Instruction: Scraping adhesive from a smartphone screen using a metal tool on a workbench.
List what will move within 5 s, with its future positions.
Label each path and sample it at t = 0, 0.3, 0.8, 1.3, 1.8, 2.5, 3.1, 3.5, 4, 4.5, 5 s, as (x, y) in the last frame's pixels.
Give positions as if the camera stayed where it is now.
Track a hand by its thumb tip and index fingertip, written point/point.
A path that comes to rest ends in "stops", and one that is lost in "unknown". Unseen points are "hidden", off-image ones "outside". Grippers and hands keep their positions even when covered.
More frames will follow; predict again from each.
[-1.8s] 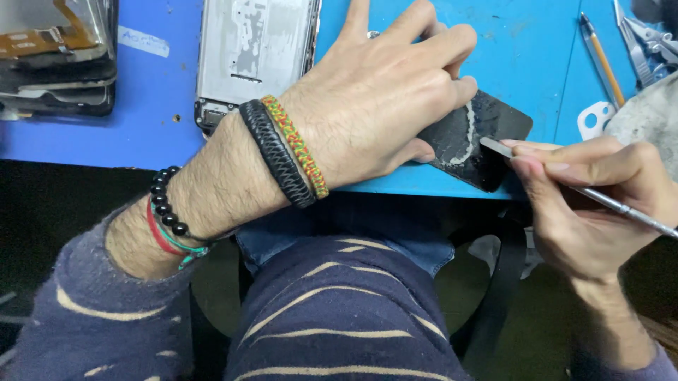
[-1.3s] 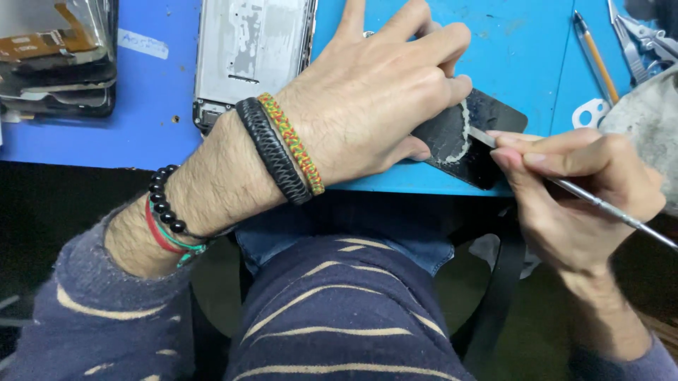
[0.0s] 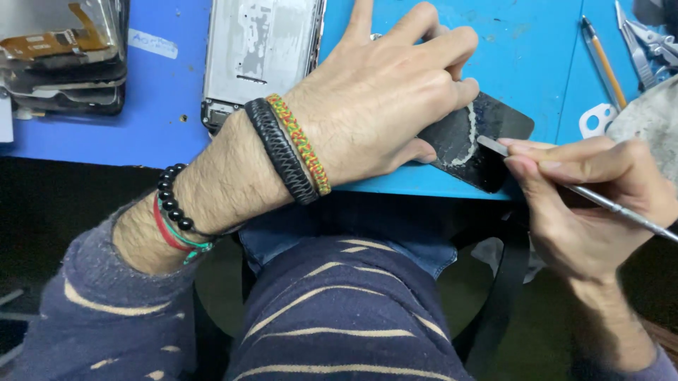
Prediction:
right hand: (523, 149)/(558, 174) (524, 158)/(561, 178) (514, 155)/(554, 175) (507, 145)/(545, 172) (516, 147)/(554, 166) (507, 149)/(547, 162) (508, 146)/(548, 168) (518, 152)/(553, 173) (511, 146)/(549, 168) stops

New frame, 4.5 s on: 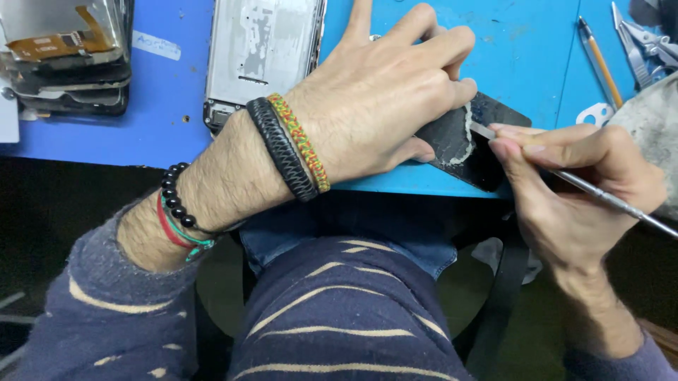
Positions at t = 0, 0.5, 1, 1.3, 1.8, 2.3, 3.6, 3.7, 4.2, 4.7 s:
right hand: (505, 137)/(544, 163) (505, 140)/(544, 164) (504, 152)/(540, 170) (506, 146)/(544, 169) (504, 142)/(541, 166) (504, 139)/(547, 162) (508, 144)/(545, 167) (498, 134)/(536, 158) (507, 143)/(545, 161) (499, 133)/(535, 159)

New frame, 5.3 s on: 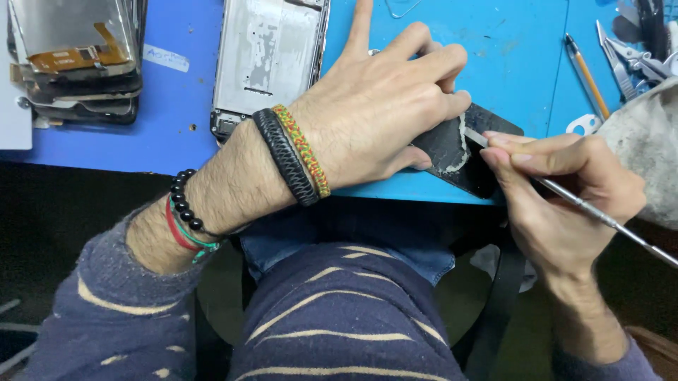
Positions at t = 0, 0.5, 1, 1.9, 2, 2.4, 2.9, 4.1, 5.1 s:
metal scraping tool: (569, 197) (568, 194) (570, 194) (564, 192) (562, 190) (567, 197) (561, 198) (635, 122) (642, 127)
left hand: (419, 167)/(452, 113) (420, 165)/(451, 108) (416, 167)/(447, 113) (418, 164)/(449, 108) (418, 166)/(446, 114) (415, 167)/(446, 112) (417, 167)/(449, 113) (432, 143)/(473, 88) (451, 141)/(489, 44)
right hand: (495, 147)/(530, 164) (494, 145)/(529, 162) (500, 149)/(532, 171) (497, 139)/(527, 166) (493, 135)/(526, 163) (496, 149)/(530, 173) (488, 142)/(521, 164) (581, 110)/(606, 112) (562, 117)/(609, 103)

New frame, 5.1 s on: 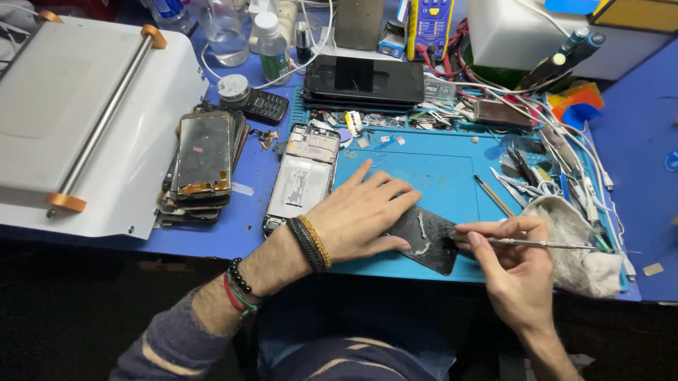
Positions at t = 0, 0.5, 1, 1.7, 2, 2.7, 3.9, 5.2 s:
metal scraping tool: (523, 242) (500, 262) (496, 264) (480, 271) (484, 273) (488, 276) (491, 282) (486, 286)
left hand: (405, 250)/(416, 195) (393, 258)/(406, 209) (386, 263)/(406, 216) (388, 257)/(400, 217) (390, 256)/(408, 212) (388, 255)/(409, 210) (388, 254)/(409, 214) (388, 256)/(407, 218)
right hand: (476, 236)/(500, 228) (468, 257)/(480, 251) (468, 253)/(490, 251) (449, 251)/(473, 260) (450, 255)/(477, 265) (456, 259)/(480, 265) (455, 262)/(478, 276) (446, 259)/(468, 272)

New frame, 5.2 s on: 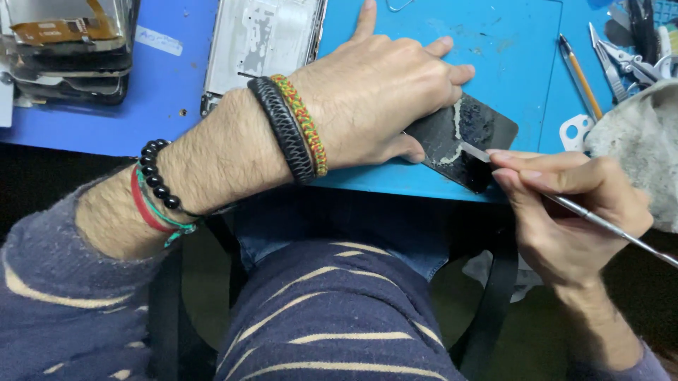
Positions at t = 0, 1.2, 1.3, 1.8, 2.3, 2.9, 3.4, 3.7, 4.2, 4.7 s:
metal scraping tool: (568, 205) (582, 210) (584, 210) (570, 209) (570, 205) (566, 209) (571, 208) (569, 210) (571, 206) (566, 204)
left hand: (411, 156)/(449, 97) (412, 155)/(463, 82) (412, 155)/(464, 85) (411, 156)/(454, 91) (414, 154)/(455, 92) (411, 158)/(452, 93) (413, 157)/(453, 97) (412, 157)/(454, 97) (408, 158)/(448, 99) (411, 158)/(447, 99)

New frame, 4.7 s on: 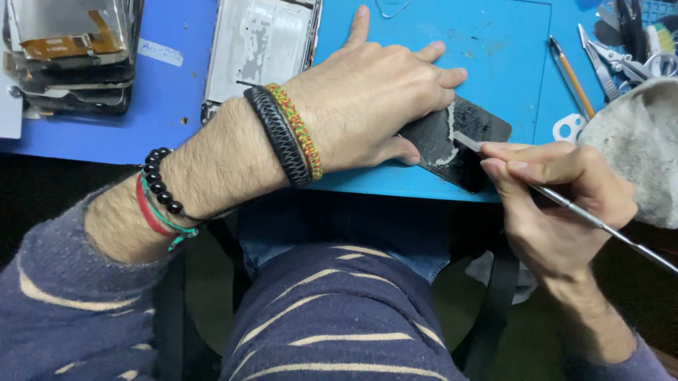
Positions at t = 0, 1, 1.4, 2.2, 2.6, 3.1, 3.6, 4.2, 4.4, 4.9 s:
right hand: (493, 154)/(530, 172) (501, 162)/(533, 189) (493, 151)/(528, 172) (503, 161)/(542, 184) (491, 153)/(525, 179) (504, 162)/(540, 182) (485, 157)/(519, 174) (485, 151)/(518, 167) (490, 158)/(528, 180) (490, 155)/(524, 171)

